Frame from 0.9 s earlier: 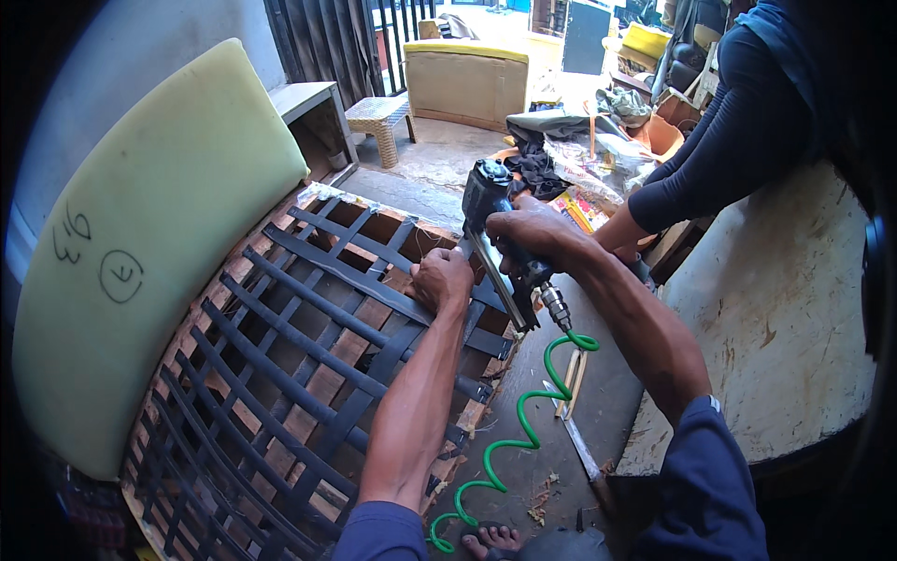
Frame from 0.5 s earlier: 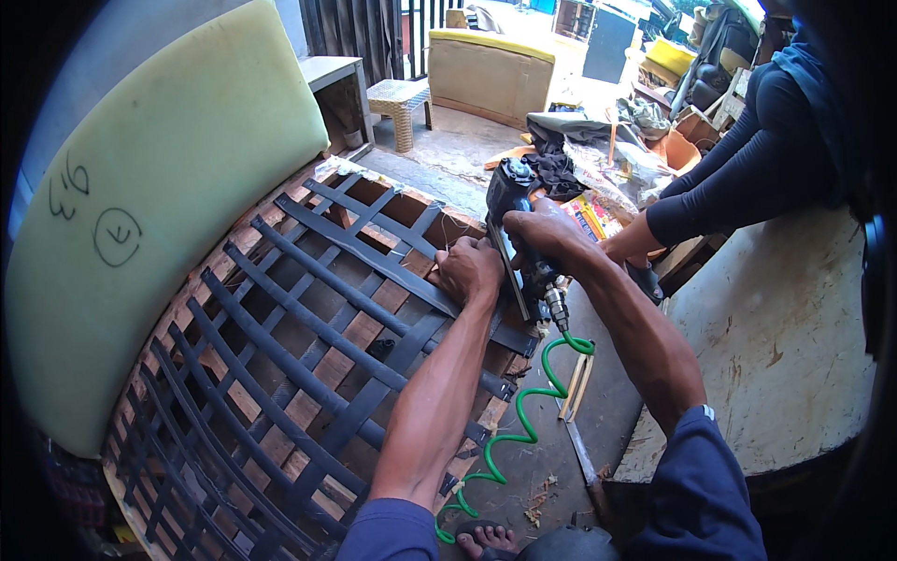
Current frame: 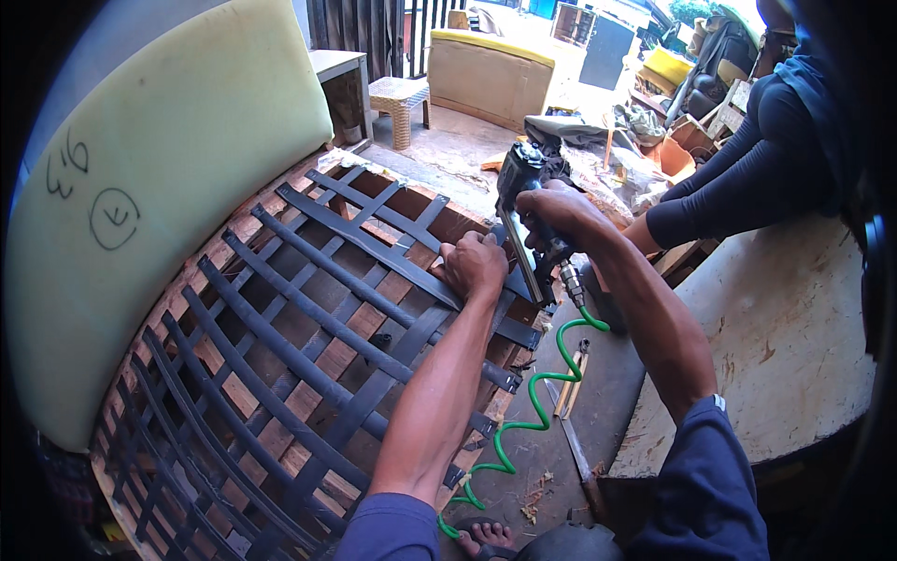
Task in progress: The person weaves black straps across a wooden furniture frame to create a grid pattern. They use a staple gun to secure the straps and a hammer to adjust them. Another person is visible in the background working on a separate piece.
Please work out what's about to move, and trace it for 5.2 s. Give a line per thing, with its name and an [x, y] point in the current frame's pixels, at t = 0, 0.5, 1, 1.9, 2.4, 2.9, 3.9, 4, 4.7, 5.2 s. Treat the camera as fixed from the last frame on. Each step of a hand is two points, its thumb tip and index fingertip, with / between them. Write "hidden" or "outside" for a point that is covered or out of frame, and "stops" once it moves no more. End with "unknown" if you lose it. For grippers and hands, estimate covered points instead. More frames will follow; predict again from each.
pneumatic staple gun with green coiled hose: [527, 210] [524, 221] [539, 225] [534, 222] [528, 228] [627, 374] [528, 538] outside outside outside
long black webbing strap: [402, 353] [399, 352] [403, 347] [401, 348] [403, 346] outside outside outside outside outside
left hand: [490, 238]/[485, 243] [491, 239]/[484, 242] [491, 238]/[486, 245] [492, 239]/[484, 244] [491, 238]/[485, 242] [252, 409]/[241, 379] outside outside outside outside
right hand: [521, 206]/[527, 218] [519, 223]/[529, 238] [535, 223]/[542, 234] [530, 219]/[537, 232] [520, 223]/[528, 236] [621, 392]/[605, 371] [515, 540]/[518, 538] outside outside outside

